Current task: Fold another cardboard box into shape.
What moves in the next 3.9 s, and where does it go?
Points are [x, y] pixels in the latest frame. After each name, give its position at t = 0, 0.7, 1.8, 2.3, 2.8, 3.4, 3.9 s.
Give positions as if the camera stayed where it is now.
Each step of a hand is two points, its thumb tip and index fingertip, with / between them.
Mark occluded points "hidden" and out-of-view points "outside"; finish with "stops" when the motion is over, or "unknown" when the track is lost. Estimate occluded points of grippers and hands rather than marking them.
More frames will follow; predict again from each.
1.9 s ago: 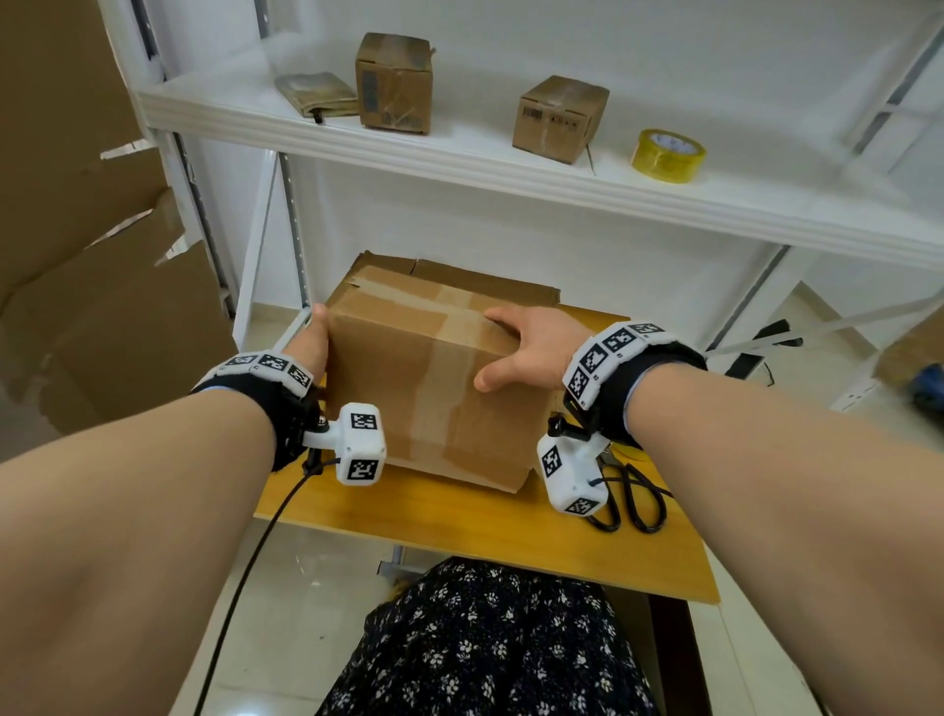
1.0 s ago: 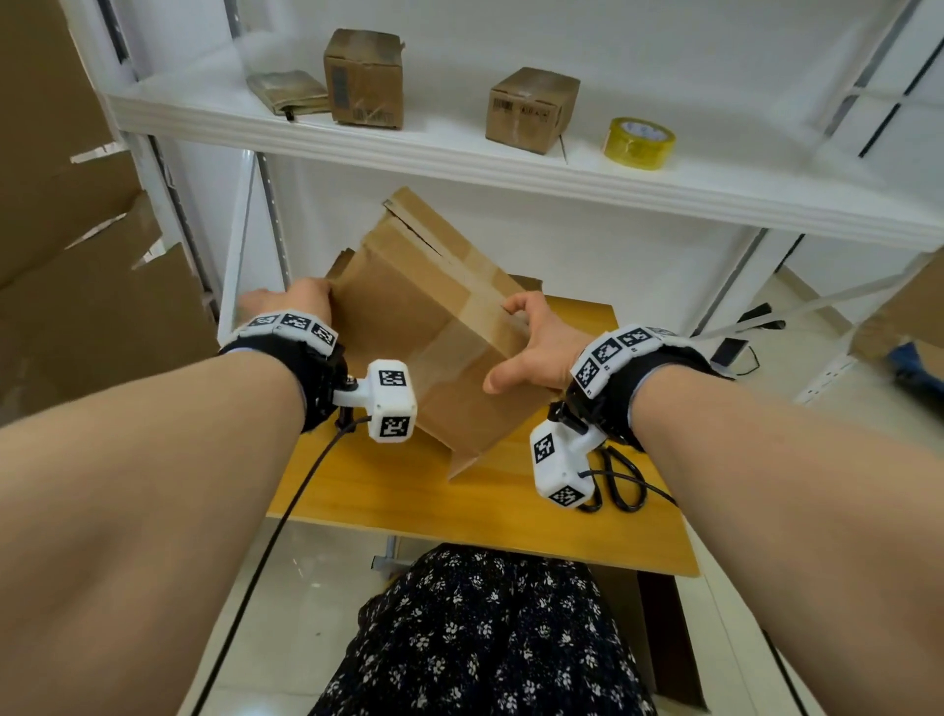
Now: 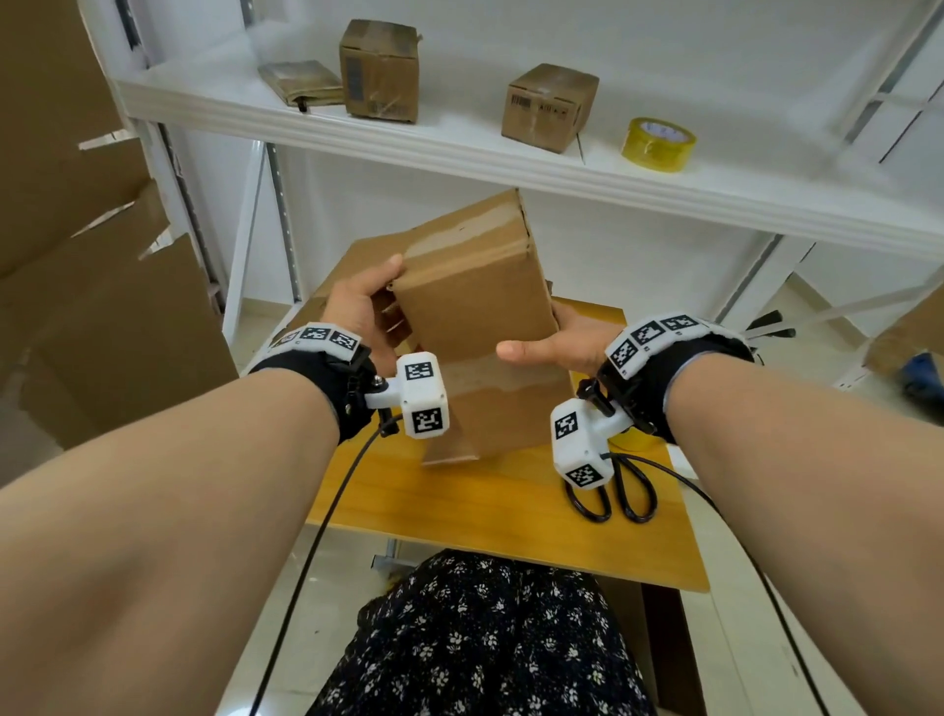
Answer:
brown cardboard box: [475, 325] [492, 358] [466, 343] [468, 346] [415, 355] [402, 358] [408, 391]
left hand: [418, 265]/[423, 283] [429, 345]/[414, 308] unknown
right hand: [485, 356]/[528, 308] [510, 395]/[542, 383] [501, 388]/[539, 370] [510, 388]/[543, 366] [442, 391]/[478, 353] [424, 390]/[447, 327] [425, 412]/[442, 358]

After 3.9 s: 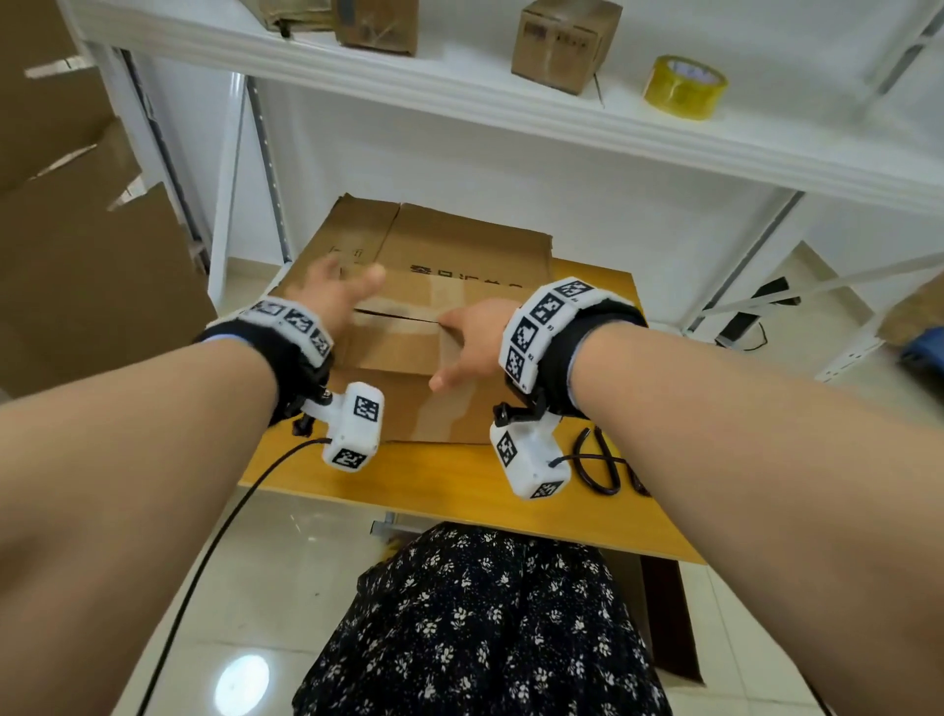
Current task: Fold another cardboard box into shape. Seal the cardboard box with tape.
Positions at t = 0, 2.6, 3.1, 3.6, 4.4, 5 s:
brown cardboard box: [410, 359] [528, 380] [529, 379] [457, 335] [438, 372] [473, 375]
yellow tape roll: hidden [639, 384] [637, 360] [508, 250] [496, 277] [474, 279]
left hand: [391, 266]/[344, 257] [524, 359]/[530, 334] [525, 356]/[528, 334] [492, 354]/[501, 310] [416, 306]/[392, 266] [468, 317]/[458, 296]
right hand: [429, 382]/[446, 323] [634, 419]/[640, 406] [639, 389]/[647, 377] [503, 284]/[515, 273] [485, 311]/[502, 305] [480, 315]/[491, 295]

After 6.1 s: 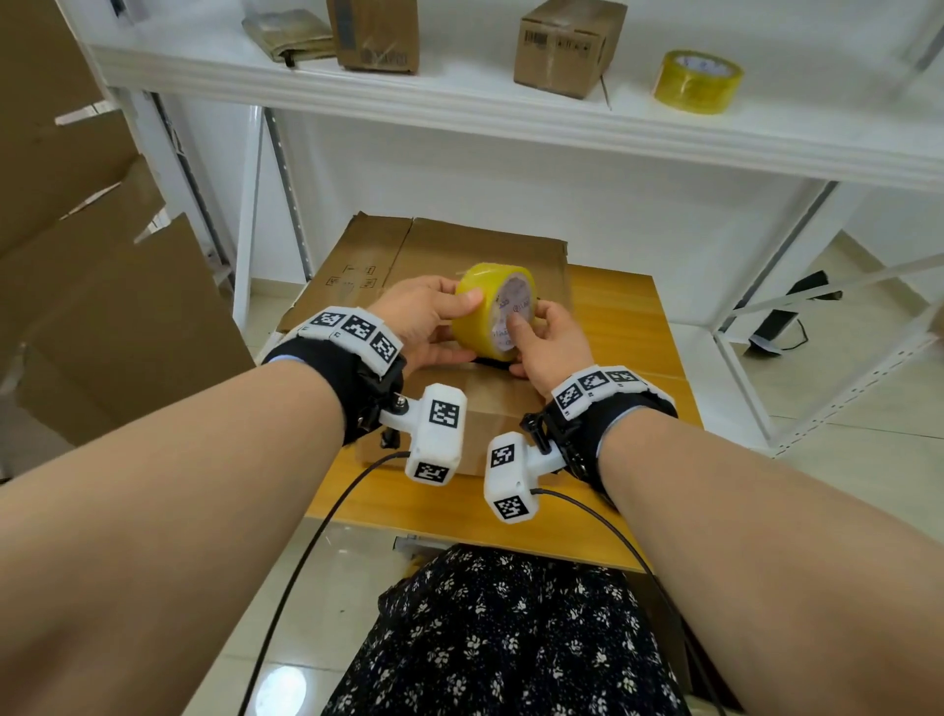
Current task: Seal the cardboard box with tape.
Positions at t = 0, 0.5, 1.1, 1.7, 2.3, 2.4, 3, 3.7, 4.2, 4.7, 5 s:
yellow tape roll: [494, 310] [493, 312] [512, 315] [511, 321] [508, 317] [506, 318] [508, 311] [513, 307] [479, 293] [439, 279] [446, 278]
left hand: [485, 300]/[476, 299] [457, 289]/[454, 291] [457, 314]/[462, 314] [444, 331]/[447, 328] [455, 325]/[459, 327] [447, 327]/[451, 326] [454, 330]/[453, 327] [445, 319]/[449, 319] [426, 320]/[424, 321] [380, 301]/[381, 301] [390, 310]/[391, 306]
right hand: [514, 311]/[524, 305] [500, 318]/[514, 322] [541, 305]/[546, 301] [532, 319]/[541, 305] [525, 314]/[544, 301] [521, 301]/[538, 298] [526, 288]/[522, 318] [530, 301]/[529, 325] [499, 295]/[498, 311] [448, 290]/[445, 291] [452, 294]/[451, 299]

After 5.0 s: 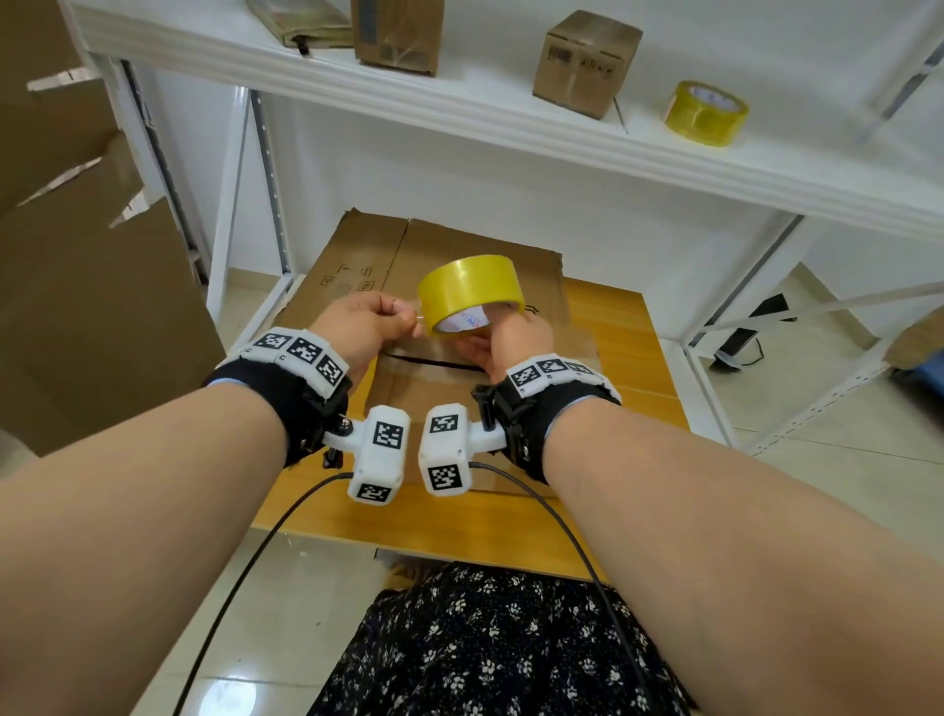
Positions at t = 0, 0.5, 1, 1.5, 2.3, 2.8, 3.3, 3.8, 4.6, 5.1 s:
brown cardboard box: [443, 387] [443, 387] [443, 387] [443, 387] [443, 387] [443, 387] [443, 387] [445, 404] [458, 409] [456, 403]
yellow tape roll: [470, 295] [470, 298] [462, 301] [464, 301] [443, 313] [454, 315] [450, 318] [450, 319] [464, 322] [462, 317]
left hand: [412, 325]/[415, 322] [393, 321]/[394, 311] [349, 325]/[360, 321] [352, 340]/[349, 334] [338, 352]/[344, 365] [326, 362]/[333, 372] [351, 379]/[359, 392] [375, 386]/[374, 404] [392, 403]/[389, 417] [436, 409]/[431, 319]
right hand: [474, 311]/[473, 316] [481, 307]/[477, 316] [477, 312]/[473, 312] [478, 284]/[482, 304] [454, 299]/[464, 314] [473, 310]/[474, 307] [462, 310]/[471, 309] [461, 310]/[472, 312] [481, 316]/[488, 317] [482, 312]/[490, 312]

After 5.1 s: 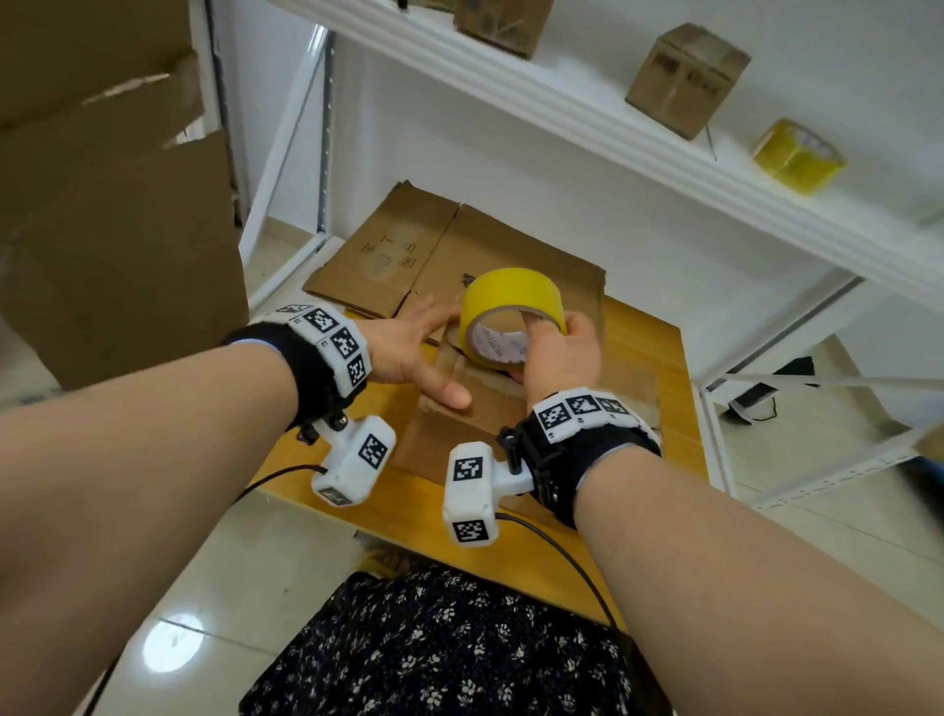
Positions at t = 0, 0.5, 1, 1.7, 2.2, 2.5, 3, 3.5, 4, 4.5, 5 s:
brown cardboard box: [491, 406] [461, 395] [459, 403] [462, 404] [470, 409] [472, 405] [469, 406] [473, 409] [474, 410] [477, 410] [483, 413]
yellow tape roll: [510, 316] [460, 299] [458, 293] [495, 312] [509, 323] [510, 324] [510, 325] [513, 323] [510, 327] [525, 329] [548, 340]
left hand: [471, 407]/[477, 311] [449, 382]/[450, 309] [445, 375]/[439, 326] [461, 362]/[453, 314] [462, 364]/[458, 312] [444, 320]/[454, 311] [428, 323]/[450, 315] [445, 312]/[448, 303] [441, 310]/[441, 290] [437, 308]/[438, 293] [445, 319]/[439, 292]
right hand: [533, 316]/[541, 317] [474, 294]/[483, 303] [473, 276]/[489, 291] [513, 299]/[518, 306] [528, 302]/[535, 313] [533, 303]/[537, 318] [531, 306]/[537, 322] [536, 306]/[541, 323] [526, 315]/[536, 337] [552, 324]/[548, 327] [564, 328]/[574, 344]

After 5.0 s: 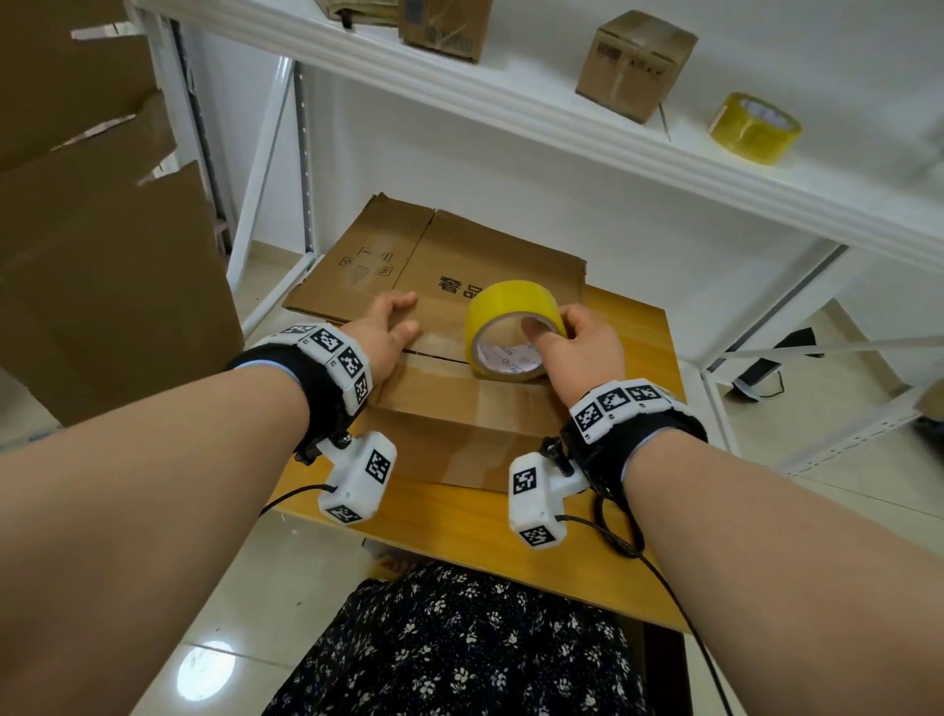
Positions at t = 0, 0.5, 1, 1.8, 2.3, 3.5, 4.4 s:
yellow tape roll: [513, 329] [510, 322] [506, 329] [524, 334] [514, 331] [521, 336] [536, 336]
left hand: [414, 319]/[407, 294] [452, 380]/[424, 293] [447, 415]/[429, 307] [467, 412]/[430, 308] [501, 388]/[428, 302] stops
right hand: [527, 316]/[539, 331] [519, 314]/[536, 327] [493, 356]/[532, 337] [548, 343]/[563, 327] [531, 340]/[545, 337] [550, 341]/[568, 352] [553, 316]/[568, 354]

